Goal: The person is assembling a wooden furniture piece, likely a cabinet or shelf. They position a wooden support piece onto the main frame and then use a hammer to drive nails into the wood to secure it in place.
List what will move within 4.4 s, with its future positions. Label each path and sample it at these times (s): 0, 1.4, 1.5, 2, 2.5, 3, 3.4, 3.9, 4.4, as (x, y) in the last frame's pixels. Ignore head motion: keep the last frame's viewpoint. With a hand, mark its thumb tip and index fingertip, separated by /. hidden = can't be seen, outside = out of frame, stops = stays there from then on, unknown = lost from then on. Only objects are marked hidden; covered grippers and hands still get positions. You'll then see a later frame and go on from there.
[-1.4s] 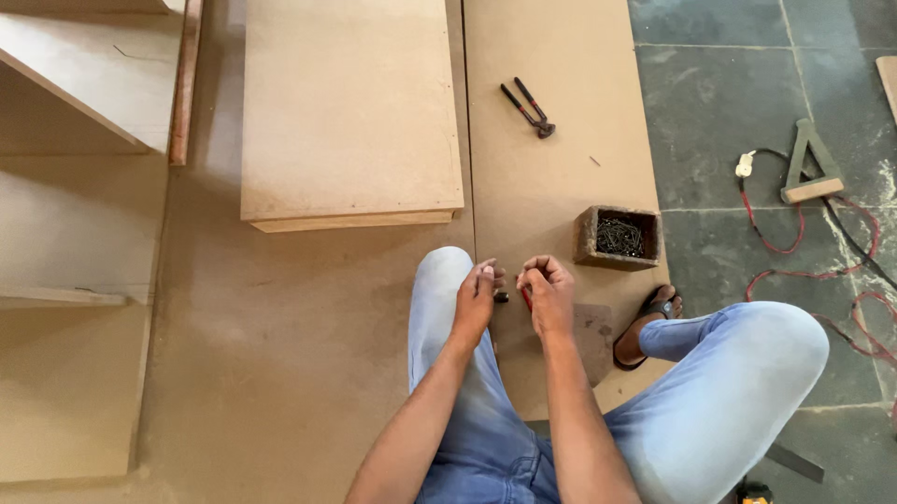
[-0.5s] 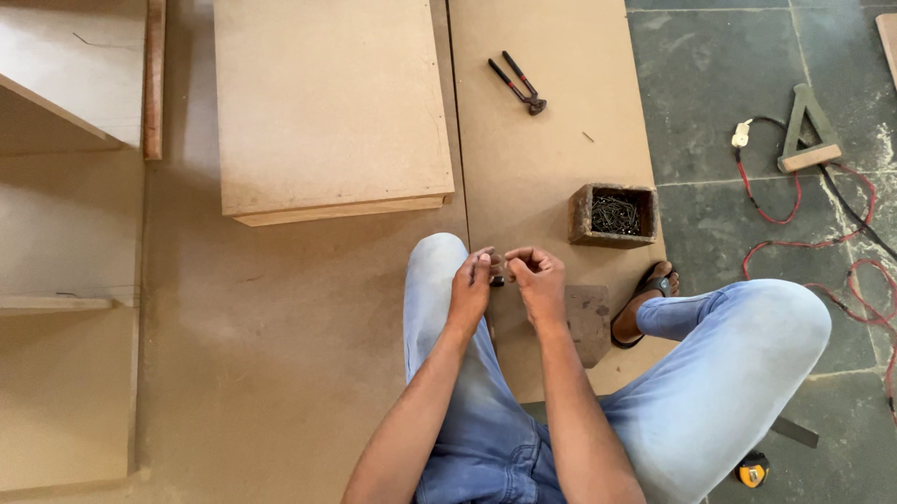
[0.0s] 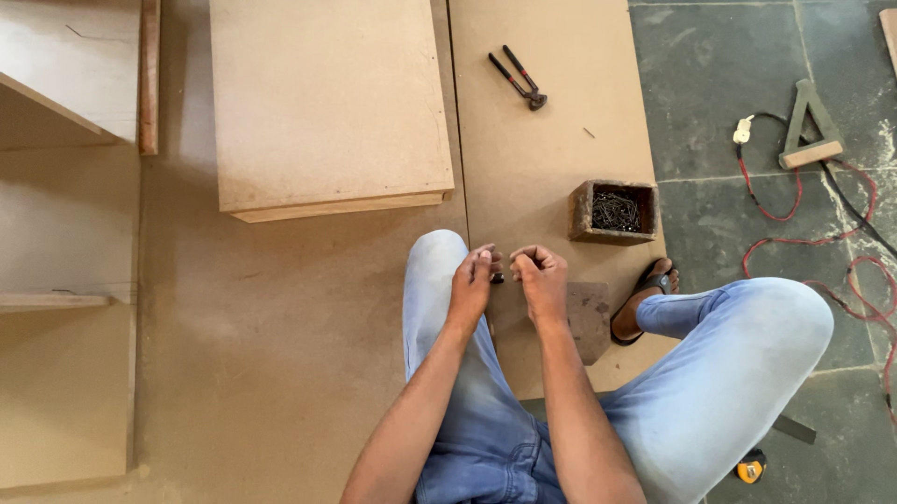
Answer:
left hand: (485, 254)/(494, 248) (497, 265)/(504, 257) (497, 266)/(503, 259) (498, 274)/(505, 265) (504, 272)/(510, 265) (503, 204)/(496, 186) (478, 193)/(468, 161) (481, 205)/(457, 179) (462, 212)/(434, 191)
right hand: (518, 258)/(513, 258) (523, 268)/(519, 273) (524, 267)/(518, 271) (519, 270)/(517, 260) (524, 267)/(521, 267) (530, 230)/(526, 223) (544, 245)/(539, 243) (547, 257)/(540, 257) (541, 151)/(534, 154)

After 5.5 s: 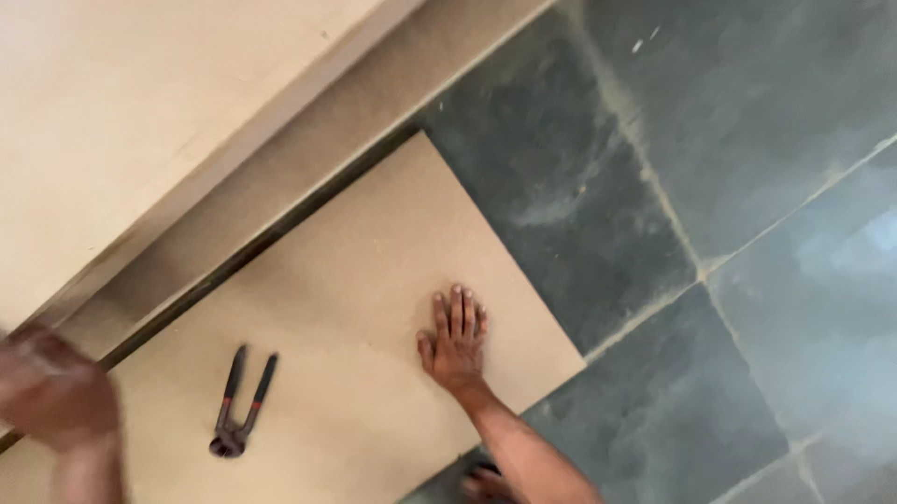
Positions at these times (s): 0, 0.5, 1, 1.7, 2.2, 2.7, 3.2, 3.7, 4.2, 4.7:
left hand: (94, 332)/(17, 309) (245, 393)/(236, 398) (256, 388)/(256, 392) (268, 385)/(250, 379) (216, 473)/(248, 365) (208, 475)/(255, 384) (223, 482)/(258, 380) (238, 474)/(251, 375) (211, 398)/(220, 360) (204, 422)/(220, 423)
right hand: (422, 341)/(440, 303) (368, 269)/(378, 225) (305, 396)/(293, 368) (257, 417)/(239, 398) (251, 439)/(232, 434) (250, 430)/(215, 425) (245, 442)/(211, 435) (248, 429)/(219, 427) (270, 398)/(260, 378) (234, 419)/(232, 389)

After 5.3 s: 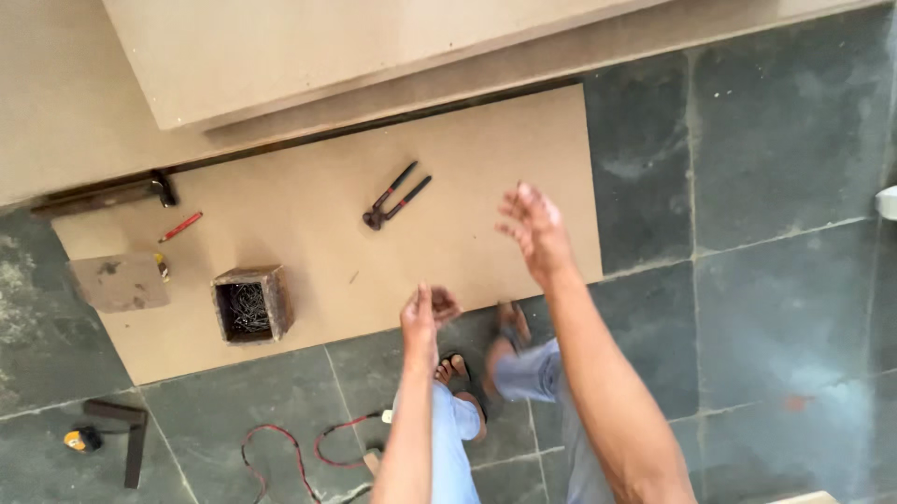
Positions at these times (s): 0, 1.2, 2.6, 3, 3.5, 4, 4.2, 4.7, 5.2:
long wooden panel assembly with end supports: (371, 35) outside outside outside outside stops
left hand: (420, 286)/(440, 292) (289, 184)/(302, 200) (150, 0)/(163, 13) (150, 5)/(162, 18) (310, 293)/(321, 318) outside outside outside outside
right hand: (528, 195)/(520, 186) (596, 109)/(587, 129) outside outside (398, 278)/(392, 290) (180, 471)/(180, 444) outside outside unknown

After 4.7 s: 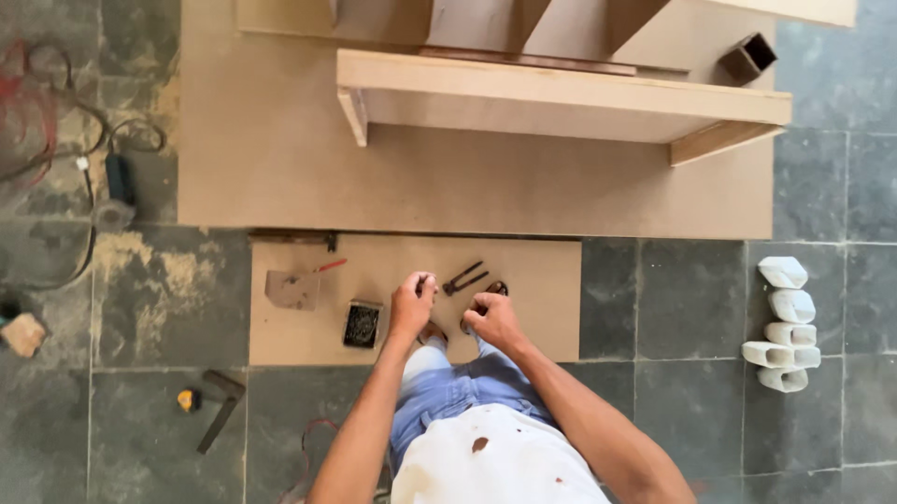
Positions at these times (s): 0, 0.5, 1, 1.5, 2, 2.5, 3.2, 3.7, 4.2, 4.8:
left hand: (433, 279)/(434, 280) (433, 264)/(436, 252) (446, 267)/(449, 263) (444, 269)/(446, 268) (437, 272)/(437, 272) (437, 271)/(439, 276) (432, 265)/(436, 287) (433, 255)/(444, 266) (440, 257)/(449, 265) (442, 255)/(453, 263)
right hand: (470, 315)/(474, 315) (448, 264)/(440, 258) (460, 269)/(451, 264) (462, 278)/(447, 269) (447, 278)/(435, 272) (459, 268)/(450, 266) (461, 267)/(453, 264) (467, 273)/(461, 266) (473, 269)/(472, 274) (477, 276)/(475, 281)

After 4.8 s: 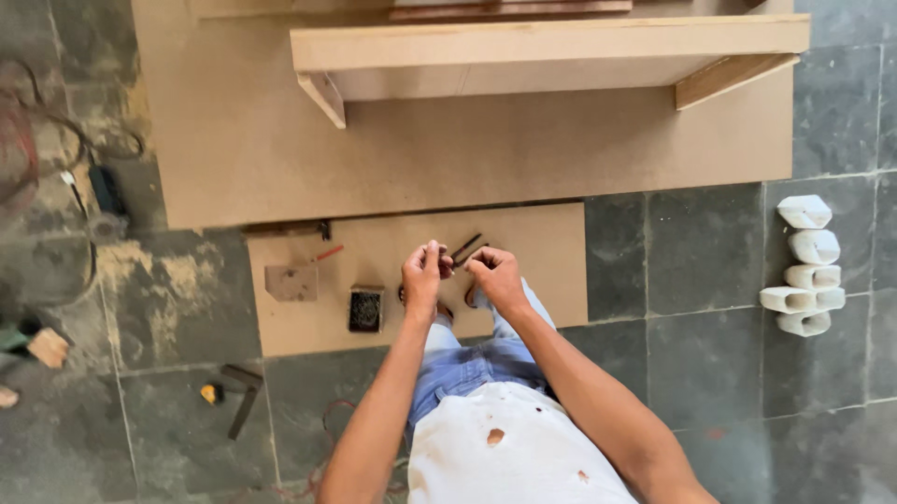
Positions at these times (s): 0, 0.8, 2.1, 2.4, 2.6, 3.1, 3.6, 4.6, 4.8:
left hand: (432, 242)/(445, 249) (387, 168)/(383, 167) (397, 145)/(386, 139) (398, 145)/(387, 138) (397, 144)/(391, 141) (399, 144)/(387, 139) (400, 143)/(390, 140) (394, 153)/(401, 141) (396, 156)/(403, 143)
right hand: (470, 262)/(469, 268) (429, 173)/(425, 169) unknown

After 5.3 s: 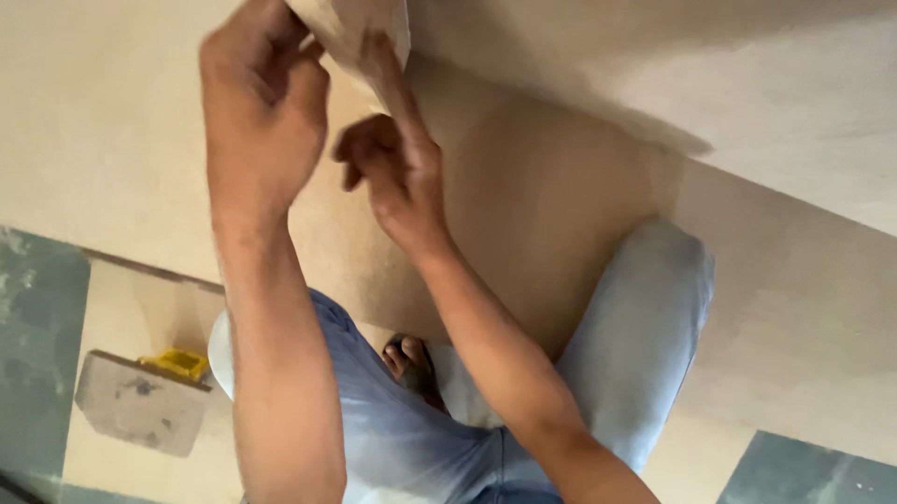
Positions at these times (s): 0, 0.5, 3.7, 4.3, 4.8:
left hand: (304, 84)/(332, 28) (343, 79)/(319, 29) outside (793, 427)/(840, 411) (730, 439)/(767, 414)
right hand: (382, 137)/(406, 56) (411, 85)/(407, 91) unknown

